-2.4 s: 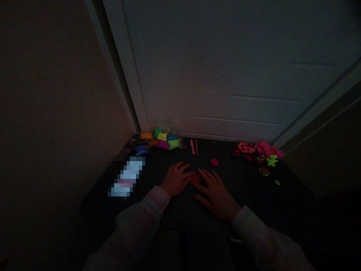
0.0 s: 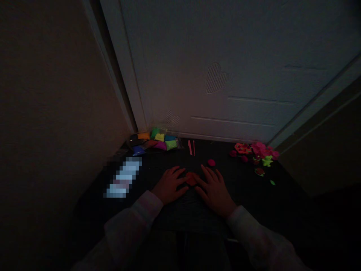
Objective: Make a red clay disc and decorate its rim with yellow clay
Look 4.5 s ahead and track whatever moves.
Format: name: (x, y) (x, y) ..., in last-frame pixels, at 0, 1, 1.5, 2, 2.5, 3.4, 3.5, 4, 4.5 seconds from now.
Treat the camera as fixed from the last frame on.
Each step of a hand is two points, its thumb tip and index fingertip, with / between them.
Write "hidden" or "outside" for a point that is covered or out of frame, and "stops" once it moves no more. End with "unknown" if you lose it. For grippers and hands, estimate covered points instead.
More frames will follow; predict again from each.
right hand: (197, 188)/(194, 175) (195, 196)/(190, 180) (195, 196)/(190, 181) (196, 195)/(190, 181) (196, 195)/(190, 185) stops

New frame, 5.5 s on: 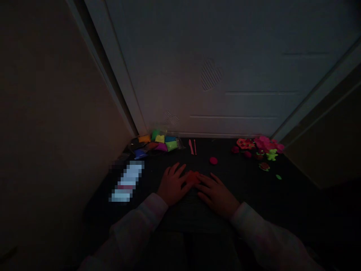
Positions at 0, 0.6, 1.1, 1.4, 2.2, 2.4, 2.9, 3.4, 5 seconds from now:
left hand: (192, 185)/(192, 174) (188, 187)/(190, 176) (185, 187)/(187, 179) (187, 188)/(189, 177) (193, 195)/(198, 181) (193, 195)/(198, 183) (190, 173)/(190, 171) (190, 164)/(191, 161) (182, 157)/(196, 153)
right hand: (200, 195)/(192, 185) (200, 196)/(192, 186) (200, 195)/(193, 186) (199, 195)/(193, 186) (199, 183)/(194, 173) (200, 181)/(196, 170) (198, 173)/(197, 172) (195, 167)/(194, 164) (184, 160)/(181, 146)

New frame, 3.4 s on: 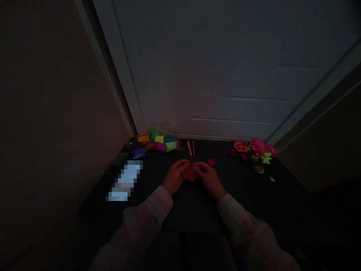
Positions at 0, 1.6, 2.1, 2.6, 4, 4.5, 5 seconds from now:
red clay piece: (190, 173) hidden hidden hidden (193, 205) hidden hidden
left hand: (189, 165)/(190, 162) (181, 158)/(195, 154) (183, 159)/(196, 155) (182, 160)/(193, 155) (166, 190)/(179, 159) unknown
right hand: (194, 168)/(192, 165) (183, 161)/(181, 147) (177, 159)/(176, 143) (174, 163)/(173, 147) (210, 181)/(216, 156) unknown

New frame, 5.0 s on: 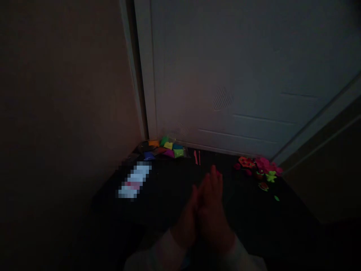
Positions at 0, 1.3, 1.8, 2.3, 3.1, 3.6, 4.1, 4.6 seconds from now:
red clay piece: hidden hidden hidden (193, 208) (194, 197) (194, 185) (196, 187) (197, 189)
left hand: (191, 185)/(203, 175) (184, 182)/(194, 172) (186, 183)/(197, 175) (180, 181)/(195, 172) (178, 172)/(195, 163) (179, 161)/(190, 161) (175, 160)/(181, 161) (172, 160)/(179, 161)
right hand: (194, 219)/(201, 181) (197, 223)/(206, 187) unknown

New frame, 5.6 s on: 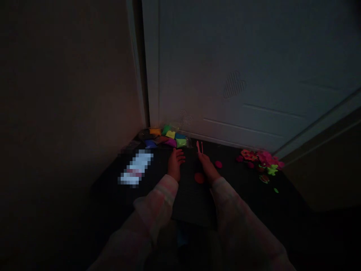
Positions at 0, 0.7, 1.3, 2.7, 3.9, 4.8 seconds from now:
right hand: (197, 157)/(195, 154) (189, 160)/(192, 156) (189, 159)/(193, 158) (195, 159)/(196, 158) (194, 157)/(196, 155) (192, 159)/(192, 157)

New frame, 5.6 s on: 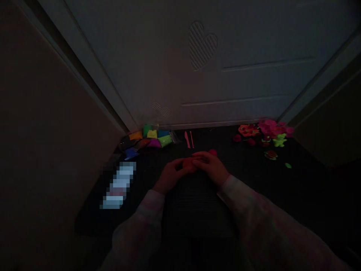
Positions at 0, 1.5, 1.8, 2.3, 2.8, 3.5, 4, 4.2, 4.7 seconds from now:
red clay piece: (190, 165) hidden (191, 174) stops
left hand: (191, 168)/(190, 160) (160, 153)/(165, 151) (155, 154)/(161, 152) stops
right hand: (193, 162)/(192, 156) (173, 165)/(176, 155) (177, 159)/(175, 156) (173, 164)/(176, 156) (177, 159)/(179, 155) (173, 160)/(175, 154) (182, 152)/(178, 149) (171, 168)/(173, 157) (186, 150)/(183, 146)

